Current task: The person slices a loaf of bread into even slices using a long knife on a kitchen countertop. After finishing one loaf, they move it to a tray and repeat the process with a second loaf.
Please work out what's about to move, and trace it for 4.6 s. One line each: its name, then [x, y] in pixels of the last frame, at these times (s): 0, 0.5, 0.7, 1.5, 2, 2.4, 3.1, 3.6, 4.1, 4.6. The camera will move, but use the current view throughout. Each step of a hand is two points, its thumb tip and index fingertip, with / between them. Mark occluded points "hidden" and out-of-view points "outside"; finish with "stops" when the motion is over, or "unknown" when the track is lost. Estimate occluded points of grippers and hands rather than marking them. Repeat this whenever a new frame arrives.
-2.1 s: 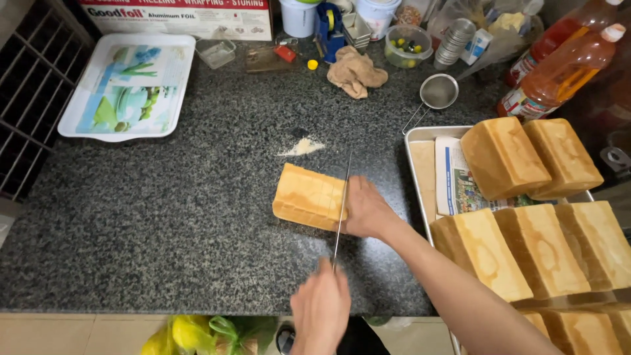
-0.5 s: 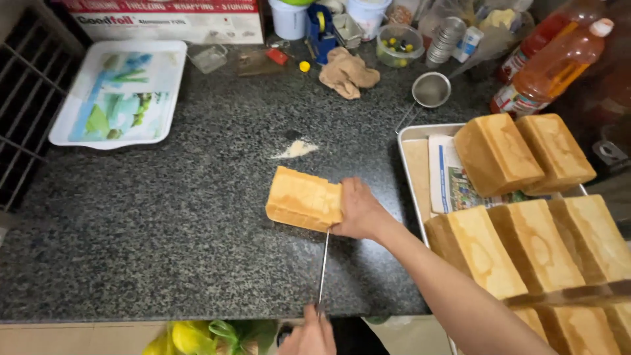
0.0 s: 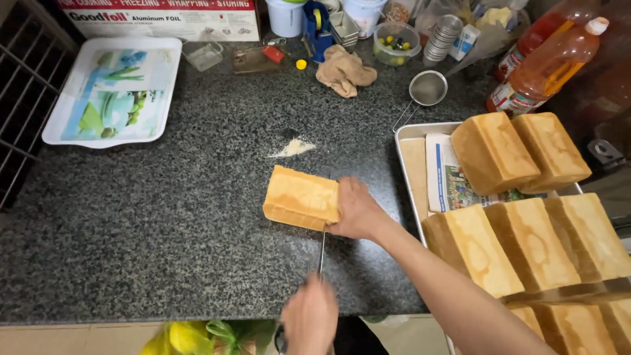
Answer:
long bread knife: [321, 251] [320, 252] [320, 254] [340, 231] [336, 254] [338, 247] [336, 251] [338, 229] [331, 264] [332, 246]
left hand: [325, 285]/[319, 290] [323, 284]/[314, 280] [322, 289]/[314, 296] [342, 276]/[331, 279] [338, 301]/[325, 306] [342, 290]/[331, 300] [337, 297]/[325, 303] [340, 269]/[333, 276] [332, 315]/[323, 312] [334, 283]/[328, 287]
right hand: [325, 233]/[338, 192] [326, 232]/[339, 190] [325, 234]/[338, 189] [352, 183]/[344, 174] stops

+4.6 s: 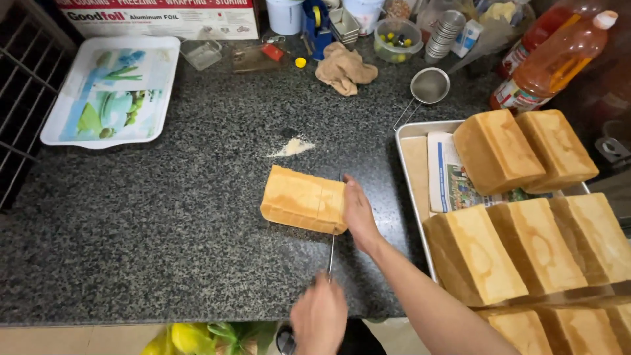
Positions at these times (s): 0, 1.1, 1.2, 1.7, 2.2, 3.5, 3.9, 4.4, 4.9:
long bread knife: [332, 247] [331, 249] [329, 254] [295, 236] [189, 212] hidden hidden hidden [193, 220]
golden bread loaf: [305, 200] [305, 201] [304, 200] [305, 200] [302, 207] [451, 150] [434, 163] stops
golden bread loaf: [497, 151] [497, 151] [497, 151] [497, 151] [497, 151] [497, 151] [497, 151] [494, 145] [531, 134]
left hand: [335, 284]/[329, 288] [332, 285]/[327, 293] [332, 294]/[321, 296] [283, 278]/[279, 267] [194, 248]/[185, 235] [457, 100]/[449, 99] [427, 120]/[431, 125] unknown
right hand: [351, 183]/[344, 176] [351, 184]/[340, 179] [351, 183]/[340, 179] [376, 202]/[371, 194] [325, 245]/[349, 204] [485, 177]/[490, 181] [462, 183]/[461, 188] [469, 146]/[519, 124] [511, 132]/[569, 121]

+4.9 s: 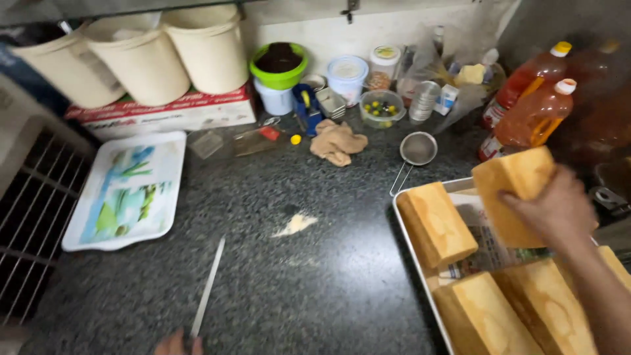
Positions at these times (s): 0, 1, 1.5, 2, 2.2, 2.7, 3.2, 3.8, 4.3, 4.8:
long bread knife: [204, 301] [269, 281] [299, 264] [257, 263] [280, 232] hidden hidden [294, 276] [289, 284] [249, 258]
golden bread loaf: [519, 197] outside [433, 320] [393, 313] [394, 309] [366, 303] [381, 305] [375, 300] [359, 310] [307, 304]
left hand: [198, 330]/[180, 324] [248, 289]/[259, 282] [278, 286]/[283, 283] [233, 274]/[246, 264] [257, 240]/[272, 235] [241, 296]/[245, 297] [318, 304]/[318, 288] [280, 294]/[280, 292] [281, 296]/[273, 294] [237, 330]/[236, 320]
right hand: [498, 196]/[552, 181] outside/[517, 318] [426, 350]/[465, 287] [409, 318]/[409, 290] [408, 319]/[417, 283] [375, 312]/[379, 275] [397, 315]/[402, 283] [391, 312]/[396, 273] [372, 322]/[375, 283] [289, 343]/[285, 276]

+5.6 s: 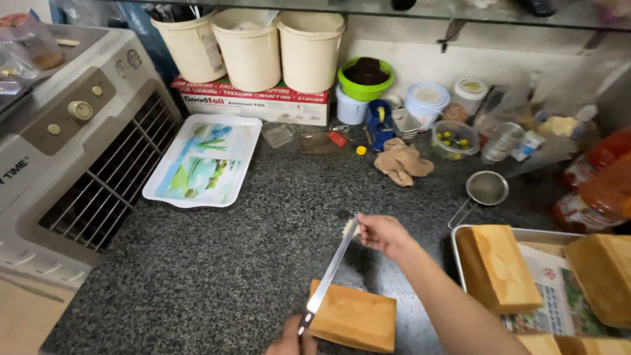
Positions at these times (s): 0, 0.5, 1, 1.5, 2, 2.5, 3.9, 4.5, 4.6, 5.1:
long bread knife: [325, 281] [310, 295] [294, 309] [312, 326] [315, 320] [314, 327] [315, 321] [310, 342] [314, 322] [305, 352]
golden bread loaf: [353, 316] [353, 316] [346, 307] [349, 300] stops
right hand: [357, 216]/[359, 222] [378, 224]/[385, 219] [330, 334]/[340, 275] [310, 328]/[328, 272] [301, 328]/[327, 277] [308, 325]/[328, 275] stops

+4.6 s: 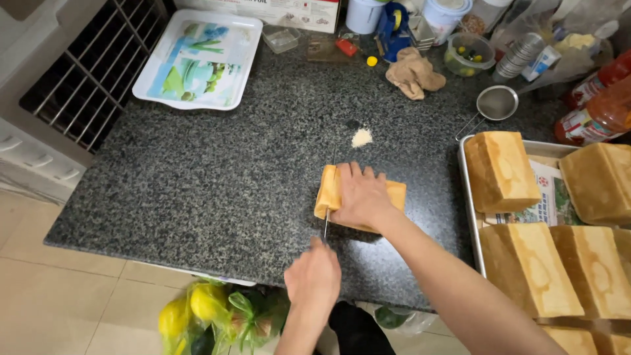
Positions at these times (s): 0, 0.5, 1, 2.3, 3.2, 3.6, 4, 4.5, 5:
long bread knife: [327, 215] [318, 241] [317, 241] [341, 211] [336, 225] [335, 227] [335, 220] [331, 218] [326, 245]
left hand: [326, 256]/[318, 260] [321, 277]/[312, 284] [319, 279]/[310, 280] [339, 257]/[325, 250] [336, 269]/[329, 277] [335, 270]/[327, 273] [332, 262]/[326, 266] [331, 265]/[325, 271] [328, 283]/[319, 289]

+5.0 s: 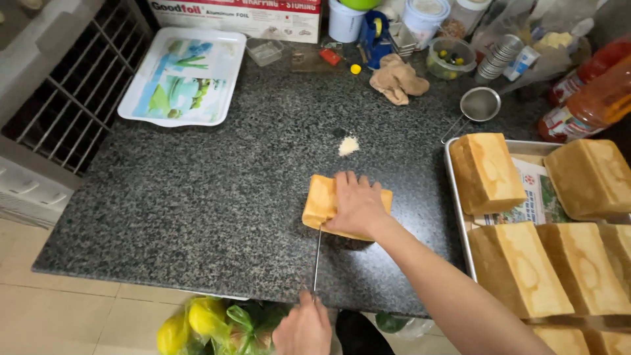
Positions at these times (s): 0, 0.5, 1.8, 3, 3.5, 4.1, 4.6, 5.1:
long bread knife: [317, 256] [318, 234] [338, 221] [332, 228] [324, 262] [326, 234] [321, 256] [350, 219]
left hand: [321, 294]/[312, 301] [320, 271]/[313, 277] [336, 267]/[327, 268] [333, 277]/[324, 276] [328, 299]/[317, 302] [328, 273]/[320, 277] [323, 291]/[313, 298] [348, 264]/[337, 268]
right hand: [321, 227]/[338, 184] [319, 227]/[337, 183] [329, 226]/[349, 187] [336, 229]/[347, 186] [331, 229]/[347, 186] [329, 227]/[346, 185] [329, 228]/[347, 186] [335, 233]/[359, 189]

